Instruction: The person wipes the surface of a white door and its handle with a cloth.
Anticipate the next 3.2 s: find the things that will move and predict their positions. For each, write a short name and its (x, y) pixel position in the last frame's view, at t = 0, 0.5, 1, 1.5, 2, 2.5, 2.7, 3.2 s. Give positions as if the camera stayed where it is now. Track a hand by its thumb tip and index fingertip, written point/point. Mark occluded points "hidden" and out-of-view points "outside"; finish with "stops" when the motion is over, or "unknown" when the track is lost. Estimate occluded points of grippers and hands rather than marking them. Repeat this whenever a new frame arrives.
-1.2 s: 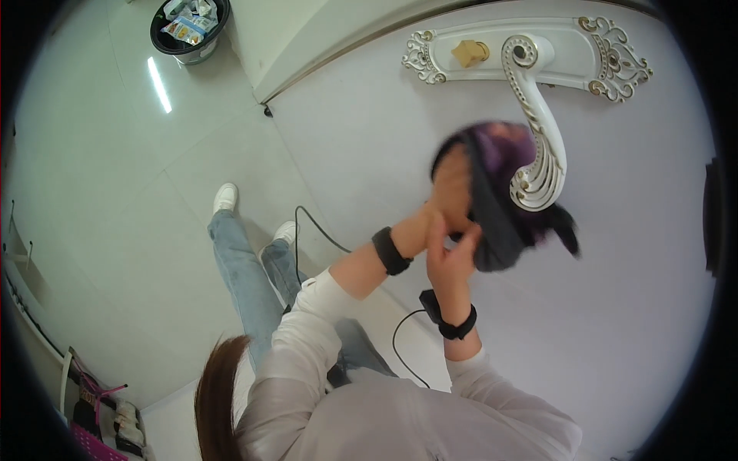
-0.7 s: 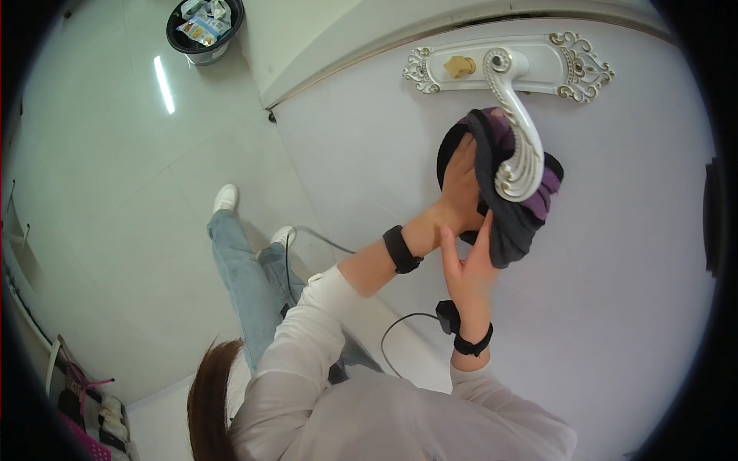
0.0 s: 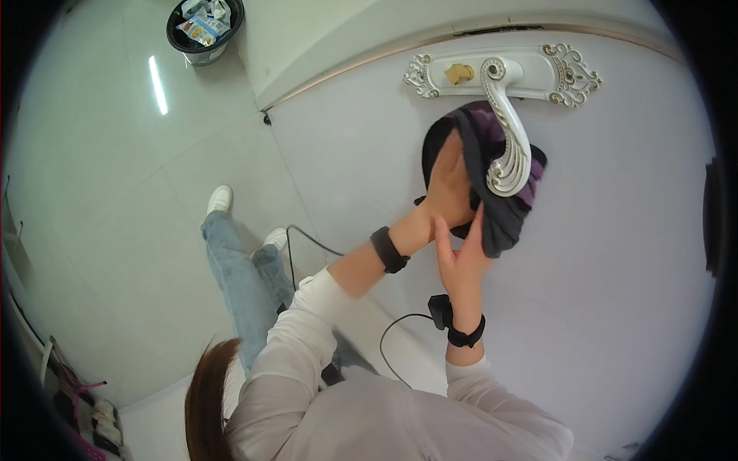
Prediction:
purple and gray cloth: (487, 173) (459, 162) (492, 190) (415, 205) (397, 136) (333, 132) (402, 144) (336, 130)
left hand: (466, 229)/(473, 197) (450, 219)/(454, 194) (480, 192)/(484, 169) (413, 244)/(417, 228) (398, 177)/(398, 158) (343, 178)/(346, 168) (400, 160)/(385, 123) (352, 177)/(346, 155)
right hand: (433, 221)/(470, 193) (417, 209)/(450, 184) (432, 213)/(469, 195) (392, 238)/(408, 220) (368, 174)/(389, 154) (316, 166)/(330, 154) (361, 198)/(390, 179) (319, 165)/(337, 148)

